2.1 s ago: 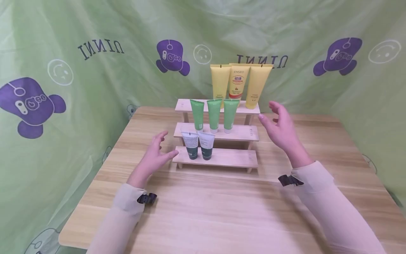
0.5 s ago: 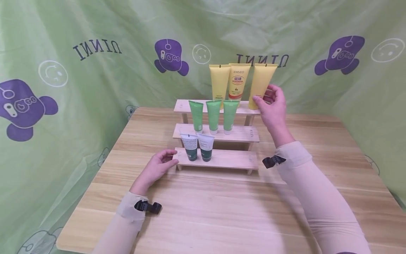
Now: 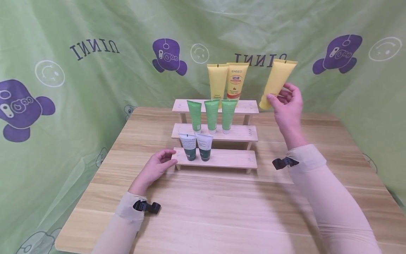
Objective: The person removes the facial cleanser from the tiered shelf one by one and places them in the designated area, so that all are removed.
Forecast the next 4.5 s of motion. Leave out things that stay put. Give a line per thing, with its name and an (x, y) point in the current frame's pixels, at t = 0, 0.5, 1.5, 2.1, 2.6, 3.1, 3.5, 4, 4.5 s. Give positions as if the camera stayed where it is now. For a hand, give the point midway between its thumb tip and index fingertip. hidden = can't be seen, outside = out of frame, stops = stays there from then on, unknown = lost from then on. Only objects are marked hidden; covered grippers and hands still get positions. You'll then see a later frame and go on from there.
plain yellow cleanser tube: (277, 83) (286, 96) (275, 134) (273, 137) stops
right hand: (277, 88) (288, 101) (279, 133) (277, 136) (281, 124) (254, 95) (243, 87) (240, 85) (237, 87)

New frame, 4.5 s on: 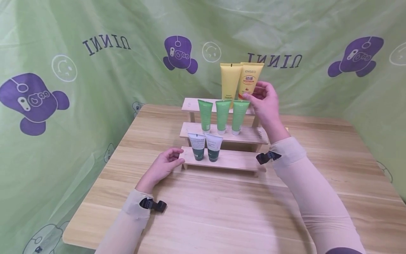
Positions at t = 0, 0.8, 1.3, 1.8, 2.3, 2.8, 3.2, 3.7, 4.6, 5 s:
yellow tube with red stripe: (249, 83) (267, 85) (292, 88) (306, 105) (305, 125) (300, 141) (300, 143) (300, 145) hidden hidden
right hand: (249, 88) (268, 88) (294, 93) (312, 109) (310, 127) (304, 140) (304, 143) (309, 144) (270, 106) (257, 93)

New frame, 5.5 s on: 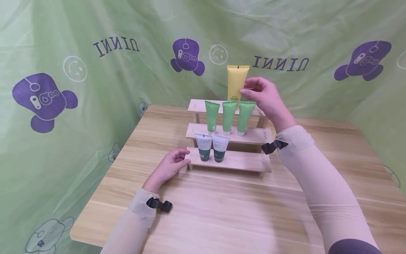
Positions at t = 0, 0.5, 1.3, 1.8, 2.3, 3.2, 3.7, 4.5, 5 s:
yellow cleanser tube with small print: (237, 85) (236, 85) (237, 85) (249, 85) (277, 91) (313, 120) (325, 132) (322, 146) (322, 148)
right hand: (243, 86) (241, 86) (240, 87) (252, 88) (281, 91) (319, 120) (332, 130) (328, 141) (327, 144)

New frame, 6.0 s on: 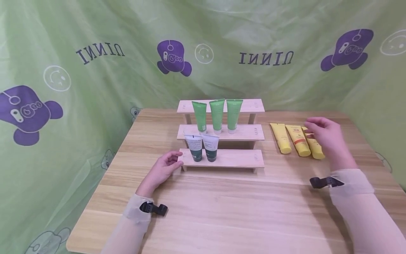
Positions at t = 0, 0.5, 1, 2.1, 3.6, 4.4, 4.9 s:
light green tube with white cap: (233, 115) (233, 115) (233, 115) (233, 115) (285, 113) (333, 125) (334, 136)
right hand: (306, 122) (266, 121) (242, 119) (237, 115) (291, 115) (340, 125) (337, 133)

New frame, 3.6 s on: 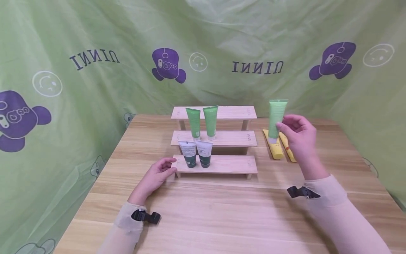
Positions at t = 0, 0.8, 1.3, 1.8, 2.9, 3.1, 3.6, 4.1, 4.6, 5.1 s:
light green tube with white cap: (276, 120) (322, 132) (323, 142) (319, 146) (317, 148) stops
right hand: (282, 122) (328, 131) (326, 139) (323, 142) (323, 142) (320, 137) (293, 126) (248, 127) (220, 125) (213, 123)

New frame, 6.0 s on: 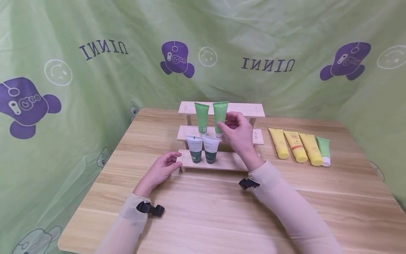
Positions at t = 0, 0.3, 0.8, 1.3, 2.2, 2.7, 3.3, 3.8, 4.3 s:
light green tube with white cap: (220, 118) (231, 120) (263, 119) (298, 122) (350, 137) (341, 145) (337, 153) stops
right hand: (222, 119) (234, 121) (266, 121) (301, 126) (353, 139) (347, 143) (345, 149) (347, 149) (338, 142)

